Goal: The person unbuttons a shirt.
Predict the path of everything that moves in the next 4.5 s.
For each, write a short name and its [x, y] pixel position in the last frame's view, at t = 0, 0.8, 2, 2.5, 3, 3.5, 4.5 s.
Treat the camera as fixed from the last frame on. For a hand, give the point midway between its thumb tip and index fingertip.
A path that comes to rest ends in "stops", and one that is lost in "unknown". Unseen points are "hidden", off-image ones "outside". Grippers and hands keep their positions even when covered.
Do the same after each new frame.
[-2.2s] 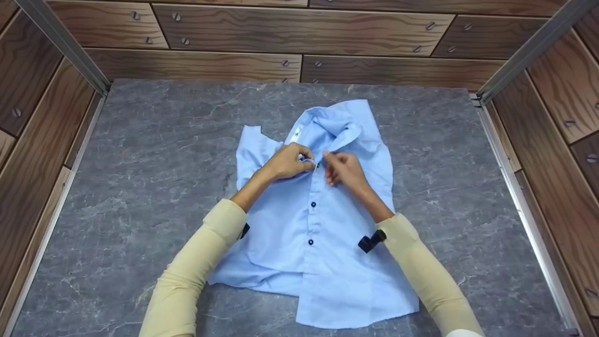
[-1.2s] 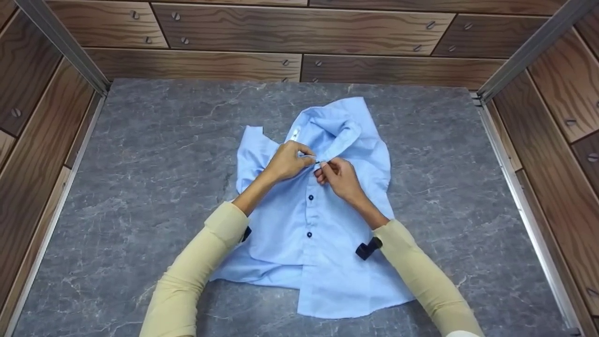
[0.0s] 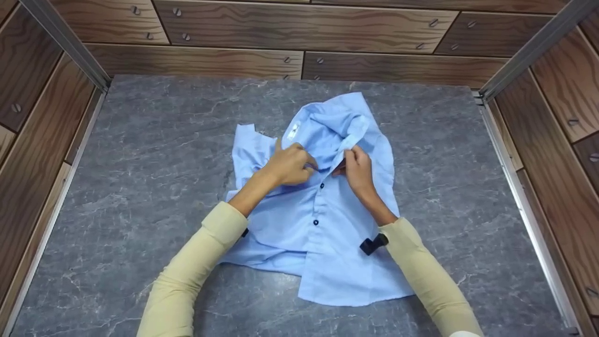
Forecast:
light blue short-sleeved shirt: [318, 202] [318, 204] [319, 196] [322, 191] [322, 188] [322, 188] [323, 183]
left hand: [320, 175] [324, 188] [326, 178] [329, 177] [333, 178] [330, 175] [330, 191]
right hand: [352, 158] [331, 186] [333, 184] [340, 185] [341, 181] [349, 179] [359, 171]

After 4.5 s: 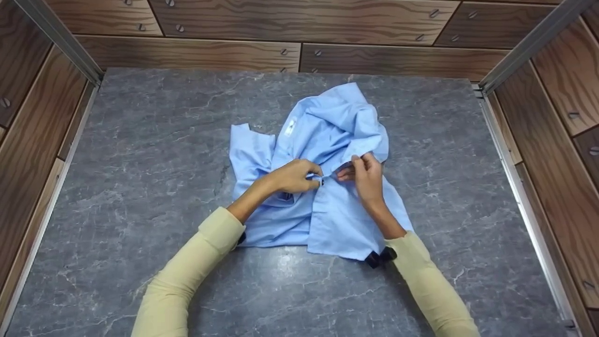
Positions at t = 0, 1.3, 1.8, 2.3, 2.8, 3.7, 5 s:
left hand: [328, 186] [330, 176] [315, 173] [297, 171] [284, 151] [289, 165] [287, 125]
right hand: [358, 166] [342, 180] [369, 181] [380, 200] [365, 225] [314, 148] [309, 124]

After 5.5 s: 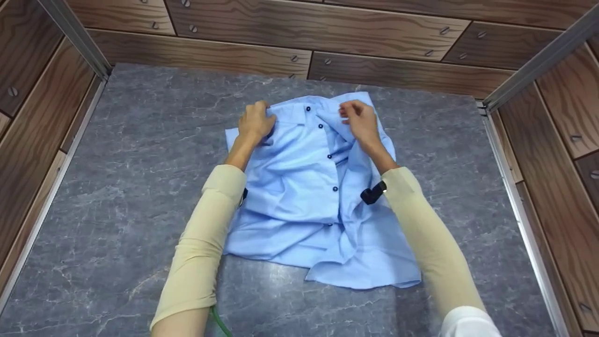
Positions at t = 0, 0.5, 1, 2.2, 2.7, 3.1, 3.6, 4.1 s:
left hand: [282, 118] [285, 115] [302, 141] [306, 146] [325, 148] [331, 167] [322, 187] [311, 237]
right hand: [350, 112] [372, 124] [349, 120] [328, 132] [332, 128] [324, 128] [337, 144] [328, 156]

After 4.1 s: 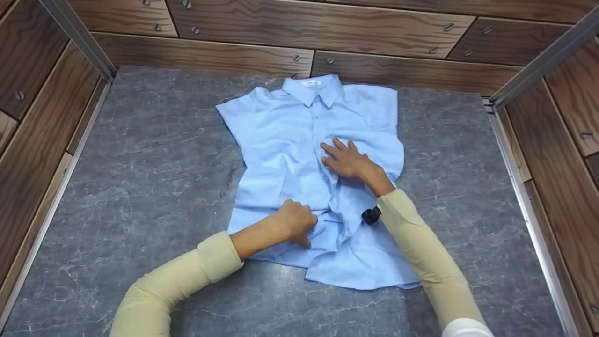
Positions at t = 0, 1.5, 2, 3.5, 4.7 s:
light blue short-sleeved shirt: [318, 183] [317, 185] [318, 185] [318, 190] [318, 198]
right hand: [331, 156] [333, 154] [344, 208] [347, 222] [345, 221]

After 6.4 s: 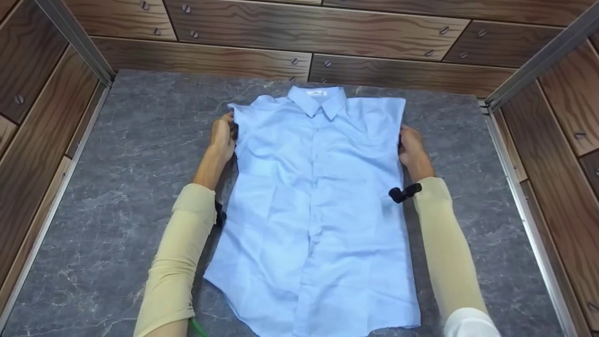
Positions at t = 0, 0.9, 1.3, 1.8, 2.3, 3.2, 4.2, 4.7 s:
left hand: [248, 124] [254, 121] [235, 116] [216, 129] [265, 135] [286, 153] [279, 230] [284, 259]

